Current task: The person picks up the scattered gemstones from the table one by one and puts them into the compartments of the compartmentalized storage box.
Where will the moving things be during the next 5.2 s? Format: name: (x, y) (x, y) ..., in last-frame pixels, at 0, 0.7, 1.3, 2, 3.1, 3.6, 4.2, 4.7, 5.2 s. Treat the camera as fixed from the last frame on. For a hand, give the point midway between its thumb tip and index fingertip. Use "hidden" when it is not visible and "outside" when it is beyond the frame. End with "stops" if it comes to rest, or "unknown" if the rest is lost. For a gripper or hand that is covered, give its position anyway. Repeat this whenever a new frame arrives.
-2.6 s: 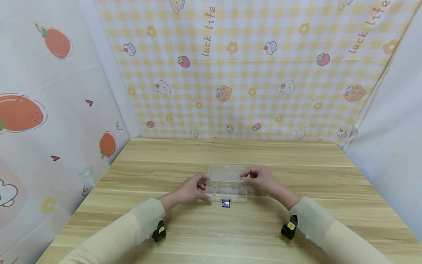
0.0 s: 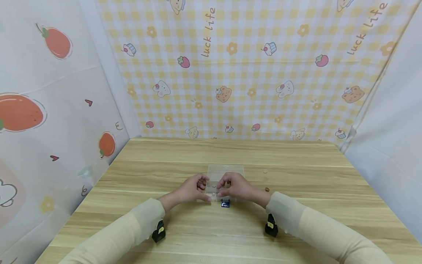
right hand: (215, 194) (224, 184) (242, 174) (260, 166) (264, 170) stops

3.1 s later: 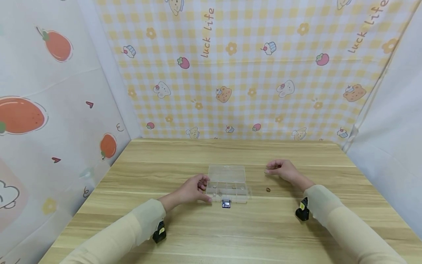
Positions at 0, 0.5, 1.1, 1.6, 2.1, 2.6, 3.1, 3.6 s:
small pale yellow gemstone: (266, 172) (266, 173) (265, 173) (265, 172) (265, 171) (258, 173) (249, 179) (241, 183)
right hand: (265, 170) (264, 172) (263, 173) (264, 172) (263, 169) (257, 172) (248, 179) (240, 183)

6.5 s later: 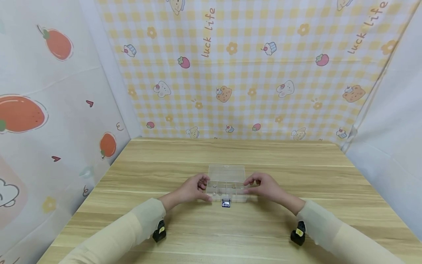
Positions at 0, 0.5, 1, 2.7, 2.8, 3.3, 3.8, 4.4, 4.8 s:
small amber-brown gemstone: (268, 189) (268, 189) (268, 189) (267, 189) (267, 189) (267, 188) (263, 187) (255, 184) (248, 186)
right hand: (243, 190) (255, 190) (263, 189) (264, 192) (264, 192) (264, 192) (260, 189) (252, 187) (246, 189)

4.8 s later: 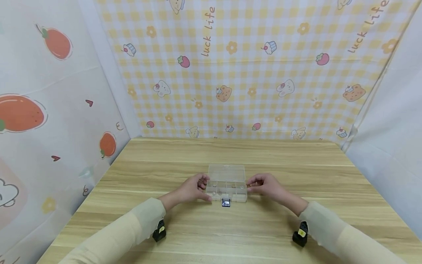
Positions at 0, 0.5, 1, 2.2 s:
small amber-brown gemstone: (248, 186) (242, 188) (241, 190) (239, 196)
right hand: (246, 189) (240, 191) (238, 193) unknown

